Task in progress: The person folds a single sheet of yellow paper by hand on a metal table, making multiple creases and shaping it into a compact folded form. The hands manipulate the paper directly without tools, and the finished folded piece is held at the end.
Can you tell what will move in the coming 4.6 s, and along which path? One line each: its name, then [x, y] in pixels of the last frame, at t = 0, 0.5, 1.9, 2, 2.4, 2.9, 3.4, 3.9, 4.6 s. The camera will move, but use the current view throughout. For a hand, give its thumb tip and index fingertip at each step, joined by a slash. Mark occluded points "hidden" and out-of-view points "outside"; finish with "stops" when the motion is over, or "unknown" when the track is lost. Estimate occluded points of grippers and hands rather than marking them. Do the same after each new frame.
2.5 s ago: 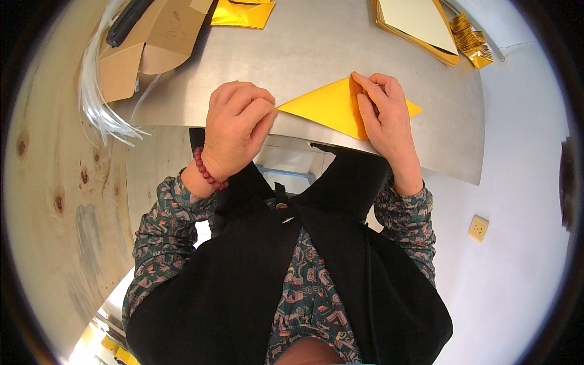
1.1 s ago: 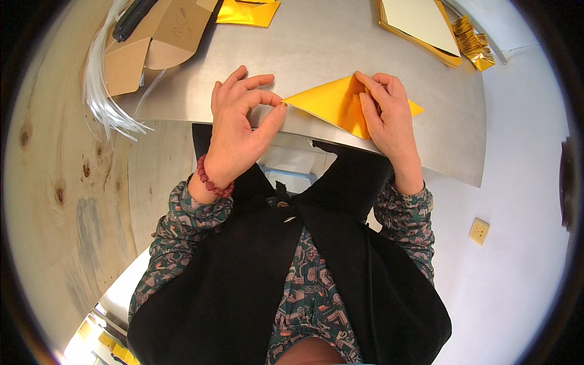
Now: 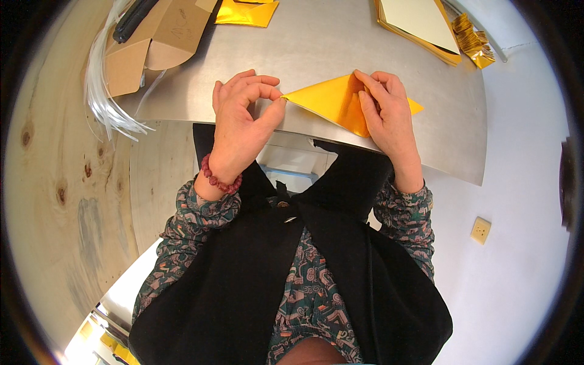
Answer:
yellow foil paper sheet: [343, 104] [343, 104] [344, 100] [354, 93] [353, 101] [351, 103] [350, 103] [339, 105] [343, 87]
left hand: [279, 103]/[275, 101] [275, 108]/[273, 108] [335, 164]/[355, 126] [332, 165]/[352, 125] [327, 169]/[359, 129] [319, 168]/[360, 130] [321, 164]/[356, 124] [313, 135]/[322, 104] [311, 131]/[326, 112]
right hand: [363, 94]/[357, 75] [362, 94]/[357, 75] [354, 111]/[352, 79] [337, 132]/[339, 94] [350, 142]/[367, 104] [400, 123]/[408, 100] [368, 146]/[367, 126] [367, 127]/[366, 118] [348, 74]/[354, 53]

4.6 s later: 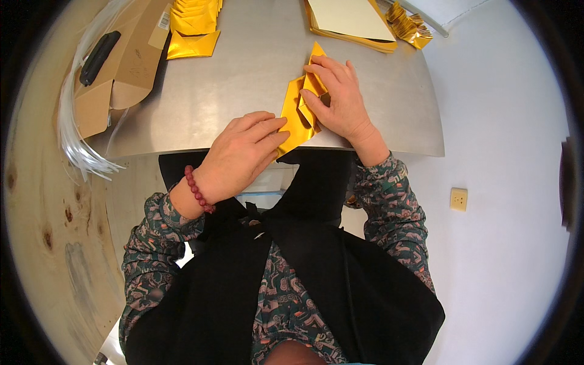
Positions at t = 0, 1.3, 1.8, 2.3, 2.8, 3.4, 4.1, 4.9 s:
yellow foil paper sheet: [300, 106] [310, 109] [311, 112] [310, 113] [311, 119] [312, 112] [309, 116] [306, 111]
left hand: [275, 154]/[287, 133] [287, 169]/[301, 140] [291, 170]/[300, 142] [288, 173]/[303, 142] [286, 175]/[303, 143] [296, 91]/[302, 79] [292, 94]/[296, 83] [290, 98]/[300, 74]
right hand: [305, 92]/[308, 70] [302, 95]/[306, 73] [304, 96]/[308, 74] [303, 98]/[309, 75] [303, 100]/[309, 76] [299, 99]/[308, 73] [299, 101]/[308, 70] [303, 115]/[312, 72]

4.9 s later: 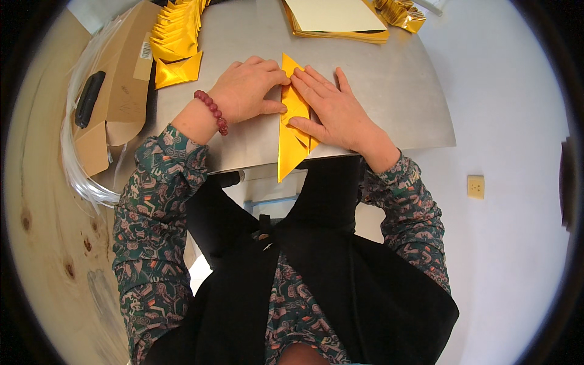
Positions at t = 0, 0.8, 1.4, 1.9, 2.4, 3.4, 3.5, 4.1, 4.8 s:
right hand: [291, 122]/[294, 78] [323, 168]/[308, 140] [301, 124]/[302, 90] [304, 105]/[309, 82] [292, 74]/[291, 58] [299, 163]/[296, 133] [299, 162]/[296, 134] [301, 161]/[295, 133] [308, 164]/[298, 134]

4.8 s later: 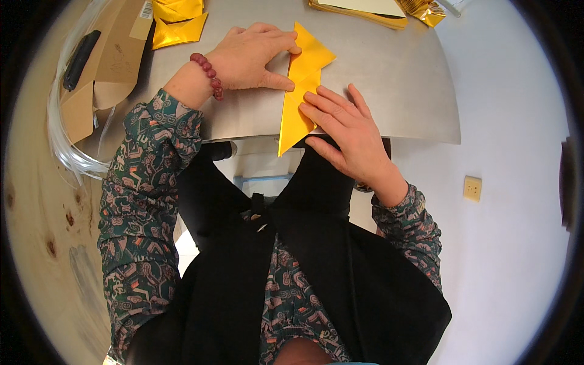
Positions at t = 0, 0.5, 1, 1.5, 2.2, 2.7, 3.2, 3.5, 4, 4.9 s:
yellow foil paper sheet: [303, 86] [303, 87] [303, 86] [307, 88] [314, 78] [320, 89] [322, 81] [324, 82] stops
left hand: [284, 84]/[292, 49] [283, 87]/[291, 52] [283, 85]/[288, 50] [283, 88]/[292, 49] [287, 100]/[304, 54] [294, 112]/[310, 54] [291, 107]/[313, 53] [290, 106]/[314, 55] [289, 101]/[314, 57] [300, 94]/[309, 55]
right hand: [310, 140]/[303, 107] [315, 104]/[317, 78] [317, 148]/[313, 116] [314, 134]/[313, 115] [323, 108]/[327, 100] [333, 134]/[337, 122] [333, 118]/[339, 116] [333, 116]/[340, 115] [338, 106]/[348, 114] [334, 134]/[335, 117]

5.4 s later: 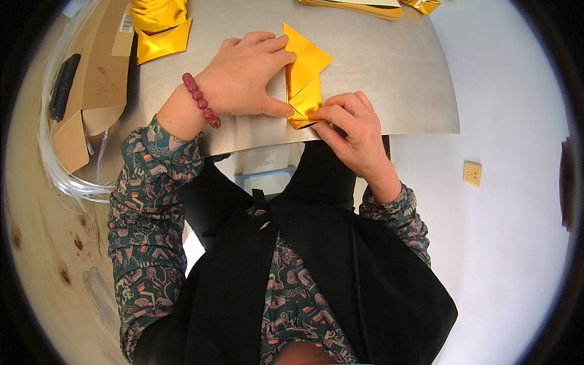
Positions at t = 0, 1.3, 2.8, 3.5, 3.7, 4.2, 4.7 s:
left hand: [282, 107]/[287, 58] [268, 88]/[286, 57] [281, 77]/[282, 57] stops
right hand: [314, 126]/[316, 117] [305, 101]/[315, 106] [331, 154]/[334, 131] [298, 165]/[305, 115] stops

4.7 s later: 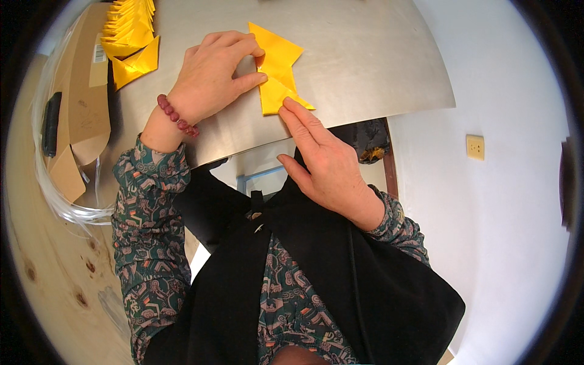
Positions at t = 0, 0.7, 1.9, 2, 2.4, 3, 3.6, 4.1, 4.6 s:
yellow foil paper sheet: [277, 74] [278, 73] [276, 71] [275, 72] [271, 72] [261, 74] [257, 76] stops
left hand: [256, 74]/[253, 57] [256, 73]/[253, 56] [258, 76]/[254, 57] [256, 77]/[254, 58] [254, 77]/[252, 58] [243, 77]/[242, 59] [240, 78]/[236, 62] [236, 79]/[236, 54] [240, 78]/[237, 62]
right hand: [287, 157]/[284, 109] [305, 160]/[298, 114] [280, 130]/[264, 103] [279, 131]/[262, 104] [282, 134]/[259, 109] [272, 144]/[249, 109] [246, 160]/[232, 118] [249, 160]/[234, 116] [261, 157]/[251, 116]

